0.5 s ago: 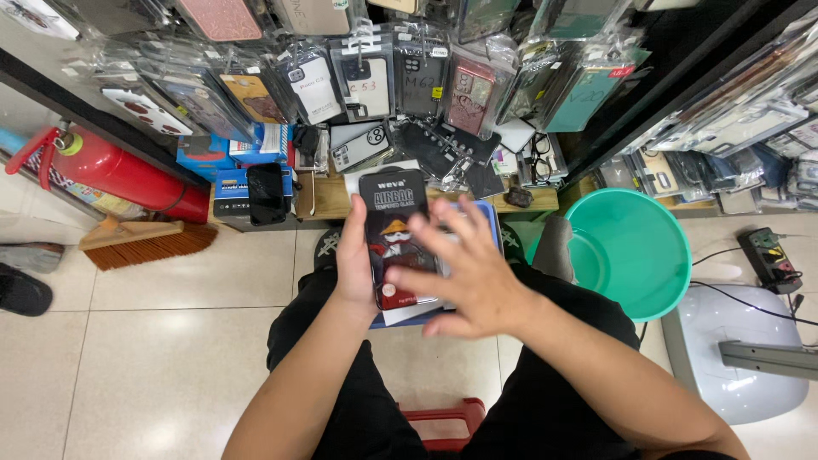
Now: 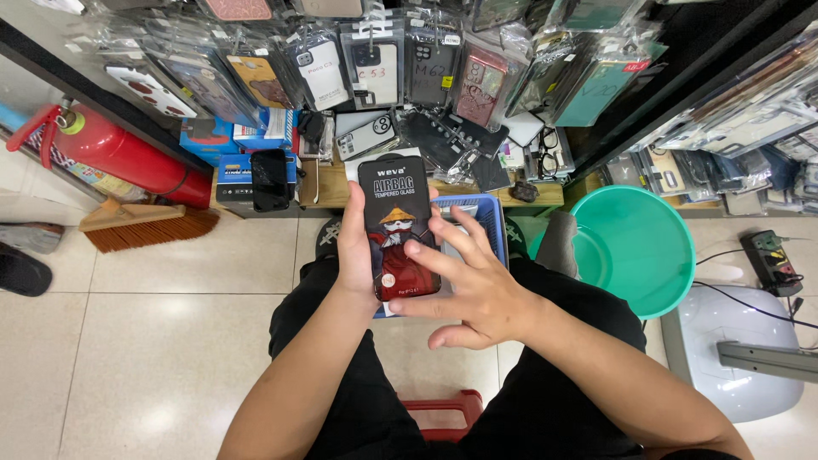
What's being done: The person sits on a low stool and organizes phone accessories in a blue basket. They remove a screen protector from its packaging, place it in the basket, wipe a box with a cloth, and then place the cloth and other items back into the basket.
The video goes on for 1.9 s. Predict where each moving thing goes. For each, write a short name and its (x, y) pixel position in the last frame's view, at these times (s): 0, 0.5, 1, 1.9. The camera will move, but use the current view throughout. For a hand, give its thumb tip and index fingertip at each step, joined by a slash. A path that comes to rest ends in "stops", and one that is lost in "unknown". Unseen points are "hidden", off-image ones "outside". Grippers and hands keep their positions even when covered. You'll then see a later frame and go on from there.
black and red tempered glass screen protector with white backing: (399, 229) (430, 255) (428, 245) (445, 274)
left hand: (348, 174)/(429, 178) (384, 191)/(465, 208) (390, 200)/(455, 208) (420, 225)/(470, 218)
right hand: (432, 351)/(392, 313) (448, 298)/(411, 247) (454, 299)/(433, 226) (462, 270)/(430, 206)

